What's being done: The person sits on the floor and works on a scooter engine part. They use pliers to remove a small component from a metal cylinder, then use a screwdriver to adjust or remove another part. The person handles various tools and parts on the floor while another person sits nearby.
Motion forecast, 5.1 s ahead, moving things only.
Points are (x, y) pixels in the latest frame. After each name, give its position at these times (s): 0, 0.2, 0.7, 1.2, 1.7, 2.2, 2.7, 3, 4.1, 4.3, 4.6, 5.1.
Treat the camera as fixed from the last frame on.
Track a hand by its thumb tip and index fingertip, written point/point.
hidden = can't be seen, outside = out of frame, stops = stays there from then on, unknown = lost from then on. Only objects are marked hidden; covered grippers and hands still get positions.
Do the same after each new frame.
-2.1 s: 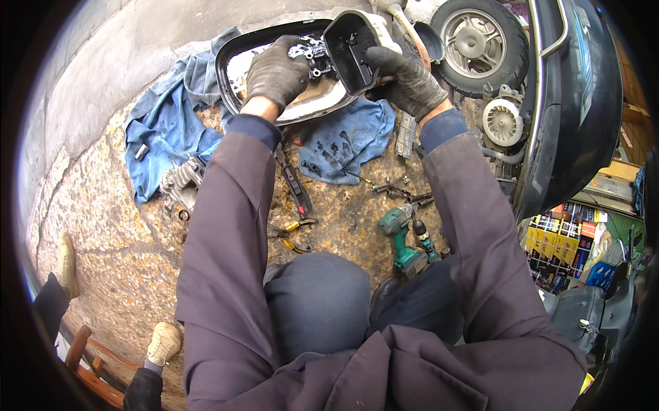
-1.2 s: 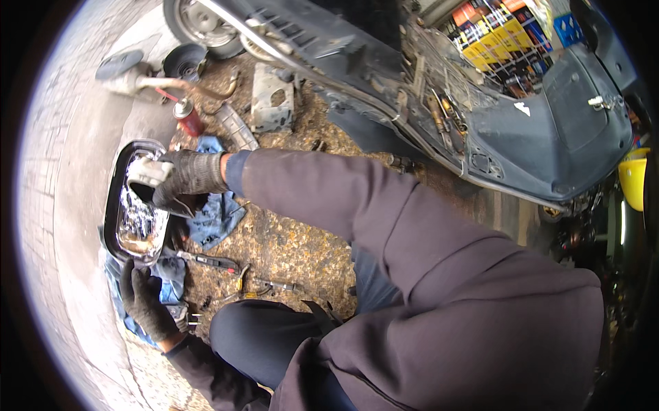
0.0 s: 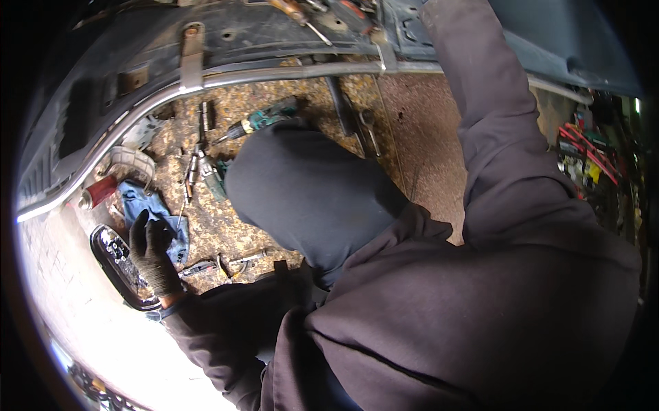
black T-shaped plastic piece: hidden hidden hidden (328, 224) (328, 224) (328, 224) (328, 224) (328, 224) (410, 153) stops
metal T-handle wrench: hidden (417, 184) (417, 184) (417, 184) (417, 184) (417, 184) (417, 184) (417, 184) (417, 184) (417, 184) (411, 206) (419, 198)
left hand: (149, 223)/(147, 212) (147, 219)/(145, 211) (124, 263)/(119, 251) outside/(204, 409) (218, 332)/(217, 330) (220, 305)/(224, 299) (152, 277)/(151, 261) (217, 284)/(205, 276) (234, 205)/(225, 183) (226, 168)/(218, 149) (272, 76)/(265, 56) (317, 85)/(312, 69)
right hand: outside (478, 32)/(432, 18) (318, 112)/(322, 111) (300, 134)/(301, 134) (340, 166)/(341, 164) (399, 184)/(397, 179) (418, 227)/(416, 222) (382, 196)/(380, 191) (388, 170)/(388, 164) (382, 185)/(383, 178) (387, 231)/(387, 227) (409, 218)/(409, 216)

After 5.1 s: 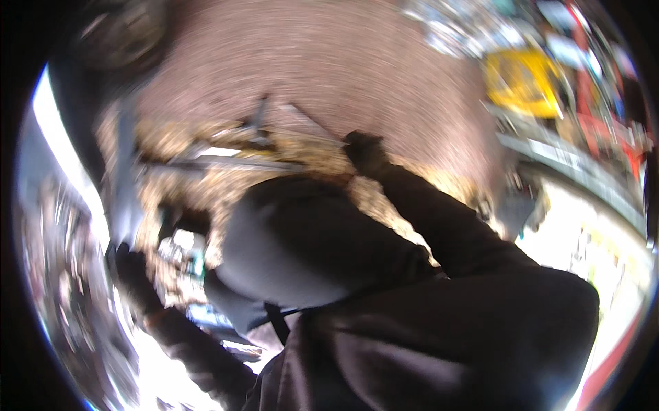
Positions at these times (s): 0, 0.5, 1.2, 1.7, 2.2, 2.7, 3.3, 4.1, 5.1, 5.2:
finned metal engine cylinder: (477, 207) (477, 207) (477, 207) (477, 207) (474, 206) (474, 207) (462, 255) (406, 306) (360, 287) (353, 282)
metal T-handle wrench: (321, 125) hidden hidden hidden hidden hidden hidden hidden (360, 219) (360, 219)
left hand: (124, 252)/(119, 242) (226, 385)/(223, 376) (427, 221)/(433, 213) (458, 210)/(476, 188) (479, 206)/(492, 193) (466, 216)/(491, 193) (486, 254)/(467, 252) (433, 315)/(406, 307) (360, 279)/(359, 304) (356, 275)/(352, 299)
right hand: (339, 150)/(342, 144) (122, 265)/(118, 263) (105, 228)/(98, 220) (123, 264)/(115, 263) (170, 298)/(167, 300) (190, 307)/(185, 309) (340, 336)/(339, 336) (386, 326)/(383, 324) (360, 290)/(352, 285) (356, 288)/(350, 284)

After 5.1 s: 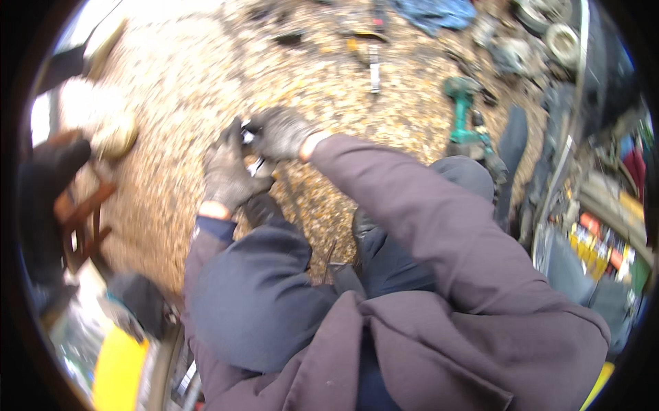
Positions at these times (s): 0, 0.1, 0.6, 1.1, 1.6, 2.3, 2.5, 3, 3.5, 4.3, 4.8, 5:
finned metal engine cylinder: (253, 150) (267, 148) (283, 138) (275, 135) (288, 123) (302, 130) (302, 129) (302, 129) (303, 129) (302, 130) (306, 129) (294, 113)
yellow-handled needle-nose pliers: (358, 40) (358, 40) (358, 40) (354, 36) (375, 52) (350, 117) (348, 114) (347, 112) (344, 113) (342, 113) (347, 116) (356, 113)
left hand: (266, 167)/(235, 117) (273, 168)/(248, 114) (289, 166)/(267, 112) (243, 124)/(270, 119) (302, 140)/(284, 105) (304, 149)/(293, 100) (304, 149)/(293, 100) (304, 149)/(293, 100) (304, 150)/(294, 101) (303, 150)/(293, 101) (310, 146)/(296, 98) (300, 133)/(284, 89)
right hand: (252, 148)/(258, 135) (256, 141)/(260, 130) (302, 98)/(306, 94) (358, 55)/(366, 42) (392, 64)/(390, 67) (368, 129)/(365, 117) (368, 124)/(360, 114) (368, 120)/(359, 112) (362, 120)/(354, 110) (361, 119)/(356, 112) (356, 130)/(354, 119) (357, 128)/(356, 115)

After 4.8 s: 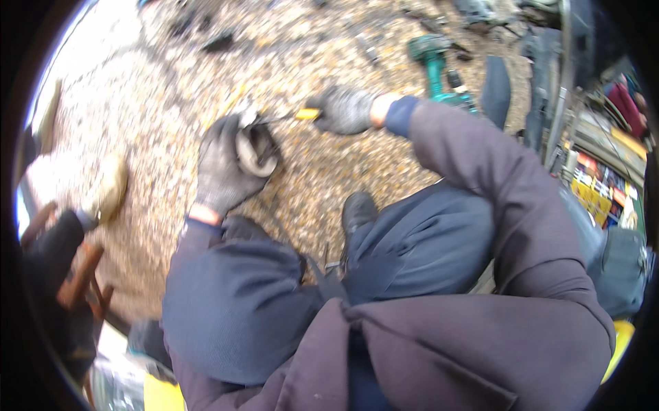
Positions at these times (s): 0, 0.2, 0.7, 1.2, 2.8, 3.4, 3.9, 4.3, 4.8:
finned metal engine cylinder: (256, 146) (239, 130) (207, 105) (204, 101) (209, 112) stops
yellow-handled needle-nose pliers: (302, 114) (310, 108) (286, 94) (267, 82) (243, 119) (246, 120) stops
left hand: (268, 159)/(237, 112) (252, 150)/(224, 104) (180, 94)/(176, 77) (225, 117)/(172, 89) (221, 128)/(181, 90) stops
right hand: (317, 125)/(313, 112) (318, 124)/(314, 107) (295, 110)/(299, 100) (268, 100)/(275, 85) (258, 146)/(254, 128) (265, 142)/(256, 124) (262, 145)/(257, 127) (264, 144)/(259, 129) (259, 144)/(251, 123)

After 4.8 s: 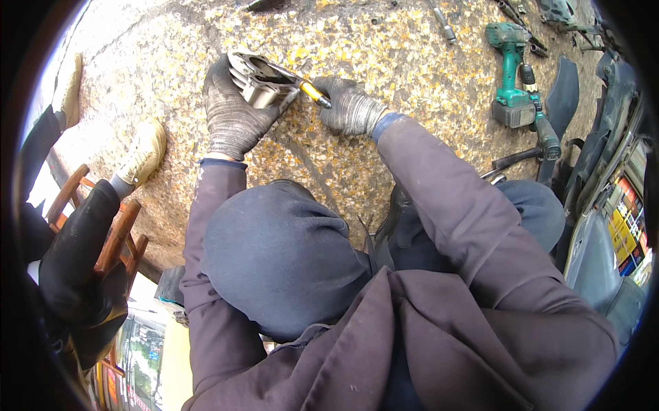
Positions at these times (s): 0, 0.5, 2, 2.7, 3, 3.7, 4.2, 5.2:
finned metal engine cylinder: (261, 80) (261, 80) (262, 79) (259, 82) (266, 91) (247, 86) (237, 80) (236, 72)
yellow-handled needle-nose pliers: (307, 88) (300, 85) (306, 86) (301, 88) (309, 90) (294, 91) (279, 86) (251, 61)
left hand: (279, 95)/(229, 60) (290, 97)/(245, 62) (278, 96)/(232, 58) (271, 95)/(224, 57) (254, 90)/(246, 59) (237, 71)/(210, 52) (257, 84)/(209, 51) (211, 54)/(216, 47)
right hand: (317, 115)/(307, 89) (318, 115)/(312, 94) (323, 116)/(317, 94) (321, 116)/(311, 96) (331, 117)/(317, 94) (314, 119)/(306, 98) (292, 113)/(288, 94) (264, 93)/(267, 76)

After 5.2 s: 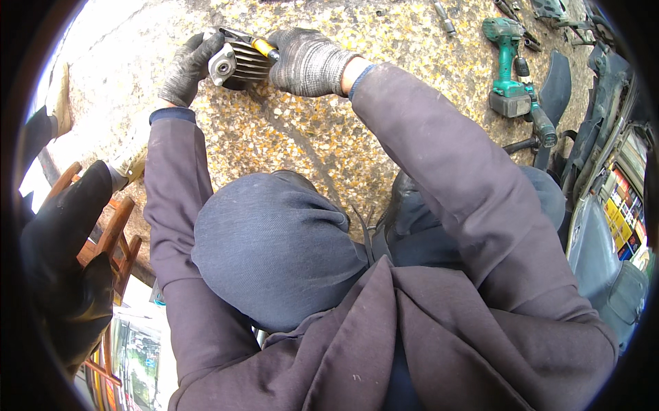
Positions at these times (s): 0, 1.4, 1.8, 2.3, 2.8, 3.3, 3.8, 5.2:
finned metal engine cylinder: (240, 60) (245, 51) (243, 51) (262, 57) (263, 58) (268, 58) stops
yellow-handled needle-nose pliers: (259, 45) (246, 21) (251, 23) (279, 34) (282, 38) (294, 48) (296, 49) (323, 39)
left hand: (216, 39)/(219, 35) (216, 39)/(221, 37) (210, 40)/(221, 35) (237, 56)/(238, 37) (241, 52)/(234, 36) (281, 49)/(235, 32) (281, 53)/(239, 32) (269, 55)/(231, 36)
right hand: (272, 76)/(273, 61) (291, 37)/(280, 36) (274, 35)/(270, 30) (306, 48)/(290, 34) (306, 56)/(292, 42) (311, 70)/(300, 53) (317, 69)/(302, 54) (333, 65)/(331, 44)

